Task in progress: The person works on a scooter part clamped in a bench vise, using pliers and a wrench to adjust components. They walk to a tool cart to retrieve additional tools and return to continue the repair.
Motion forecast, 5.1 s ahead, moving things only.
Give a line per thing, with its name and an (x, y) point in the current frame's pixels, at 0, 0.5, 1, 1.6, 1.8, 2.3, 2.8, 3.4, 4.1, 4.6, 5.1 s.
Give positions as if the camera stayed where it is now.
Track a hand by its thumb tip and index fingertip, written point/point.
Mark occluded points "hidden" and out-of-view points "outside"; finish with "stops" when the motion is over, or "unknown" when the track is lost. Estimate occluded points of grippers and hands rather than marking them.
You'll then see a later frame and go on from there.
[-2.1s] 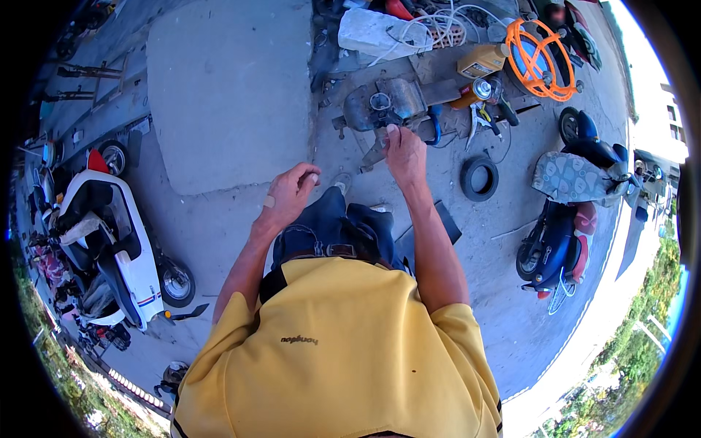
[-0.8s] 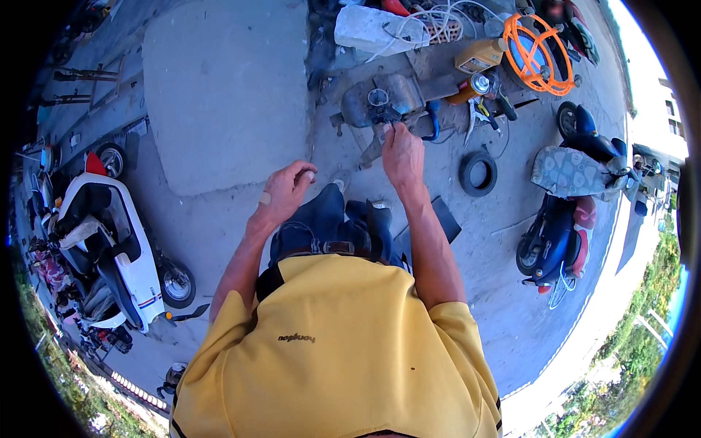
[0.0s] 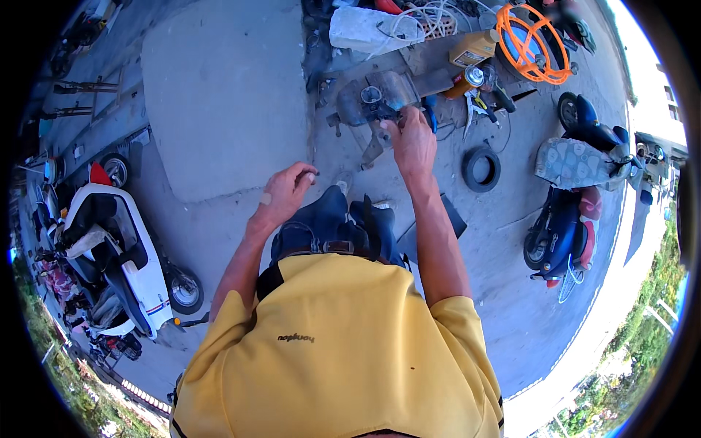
left hand: (310, 175)/(312, 172) (314, 173)/(316, 170) (334, 136)/(333, 116) (350, 116)/(350, 90) (349, 115)/(347, 88) (350, 121)/(346, 91) (358, 130)/(361, 98) (346, 144)/(334, 107) (327, 144)/(318, 122) (310, 145)/(303, 135) (353, 182)/(352, 175)
right hand: (388, 123)/(401, 117) (383, 123)/(394, 108) (374, 125)/(386, 117) (365, 120)/(379, 113) (363, 118)/(377, 111) (366, 120)/(390, 106) (369, 124)/(390, 99) (391, 139)/(400, 112) (429, 129)/(422, 123) (453, 155)/(450, 155) (464, 195)/(470, 187)

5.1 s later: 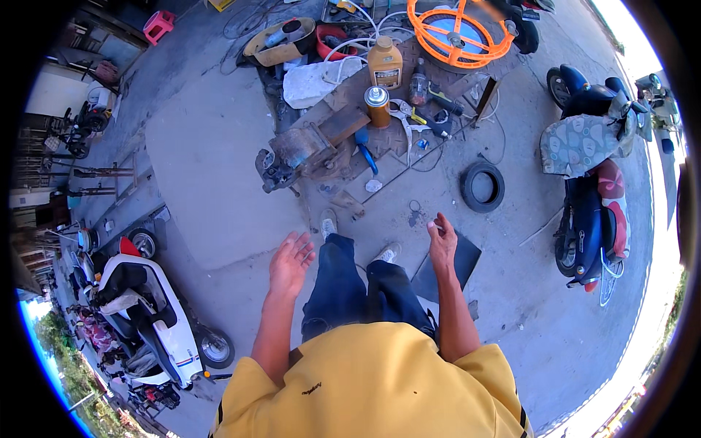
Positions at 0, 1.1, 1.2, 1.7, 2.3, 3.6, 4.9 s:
left hand: (290, 240)/(297, 233) (337, 223)/(337, 217) (321, 215)/(309, 202) (287, 183)/(273, 160) (293, 183)/(279, 162) (288, 180)/(276, 159) (442, 284)/(451, 274)
right hand: (429, 223)/(440, 212) (452, 312)/(458, 314) (445, 320)/(453, 322) (440, 321)/(443, 321) (434, 318)/(433, 321) (438, 329)/(436, 329) (352, 381)/(349, 374)

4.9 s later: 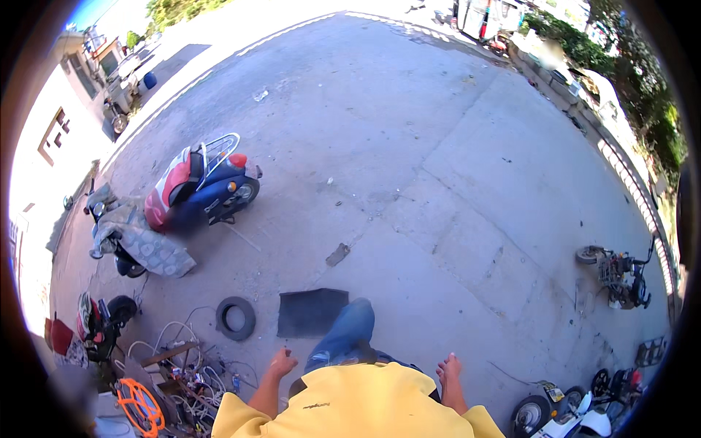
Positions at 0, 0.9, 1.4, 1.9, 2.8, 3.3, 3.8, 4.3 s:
left hand: (296, 361)/(288, 351) (445, 193)/(445, 193) (484, 244)/(483, 243) (460, 217)/(460, 218) (501, 231)/(500, 226) (512, 245)/(511, 242) (583, 268)/(582, 266) (593, 288)/(591, 285)
right hand: (453, 353)/(450, 355) (401, 388)/(392, 392) (372, 341)/(369, 336) (407, 345)/(399, 348) (478, 358)/(469, 368) (542, 366)/(537, 377) (541, 358)/(533, 363) (577, 379)/(571, 385)

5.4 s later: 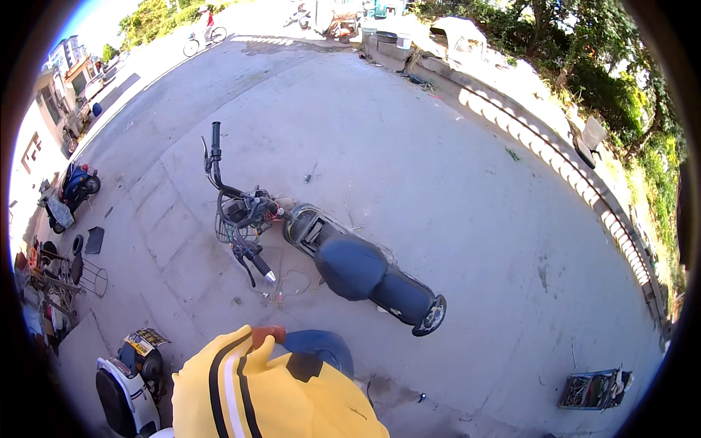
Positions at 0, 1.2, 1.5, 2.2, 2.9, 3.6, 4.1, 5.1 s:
left hand: (260, 344)/(257, 345) (516, 313)/(513, 309) (509, 326)/(504, 324) (585, 279)/(583, 278) (598, 293)/(595, 293) (621, 294)/(619, 295) (631, 337)/(629, 339) (627, 387)/(626, 388)
right hand: (413, 368)/(421, 367) (524, 416)/(515, 422) (573, 379)/(570, 387) (592, 376)/(589, 388) (609, 381)/(605, 392) (603, 389)/(600, 388) (600, 382)/(599, 382) (617, 364)/(614, 362)

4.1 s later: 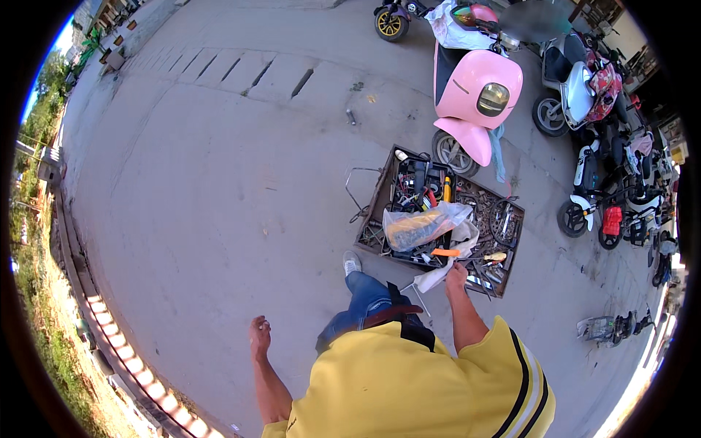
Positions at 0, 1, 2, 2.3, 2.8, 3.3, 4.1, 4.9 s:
left hand: (264, 325)/(262, 319) (226, 156)/(225, 156) (339, 61)/(343, 62) (372, 53)/(374, 56) (384, 65)/(385, 68) (392, 68)/(393, 70) (418, 71)/(416, 73) (401, 74)/(401, 76)
right hand: (451, 262)/(446, 262) (455, 305)/(451, 307) (447, 163)/(450, 163) (422, 90)/(424, 92) (444, 93)/(445, 96) (447, 99)/(448, 101) (421, 72)/(421, 72) (453, 109)/(454, 112)

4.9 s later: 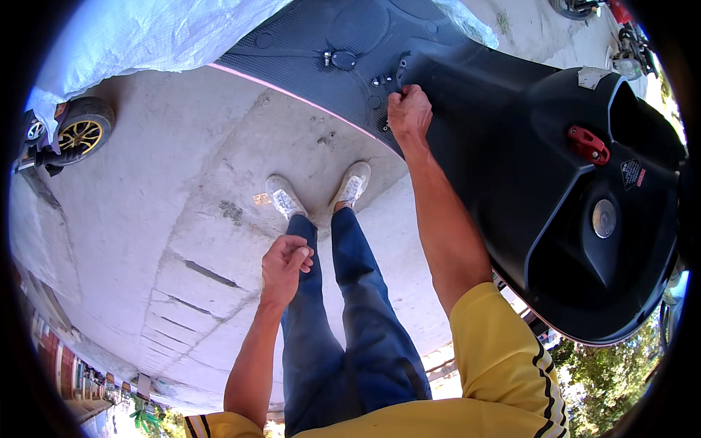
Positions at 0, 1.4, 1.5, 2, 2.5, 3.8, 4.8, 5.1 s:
black brake lever: (399, 85) (381, 113) (381, 114) (377, 205) (405, 390) (480, 393) (487, 398) (486, 399)
black plastic tool tray: (535, 332) (535, 332) (535, 332) (535, 332) (535, 332) (535, 332) (535, 332) (523, 323)
left hand: (304, 248)/(304, 244) (303, 257)/(307, 251) (305, 257)/(309, 250) (311, 278)/(311, 268) (351, 404)/(353, 397) (501, 372)/(500, 369) (540, 322)/(550, 310) (538, 309)/(539, 291)
right hand: (401, 95)/(405, 93) (380, 130)/(394, 127) (381, 131)/(395, 127) (364, 230)/(362, 226) (380, 409)/(373, 403) (476, 397)/(473, 395) (488, 397)/(486, 395) (487, 397)/(485, 396)

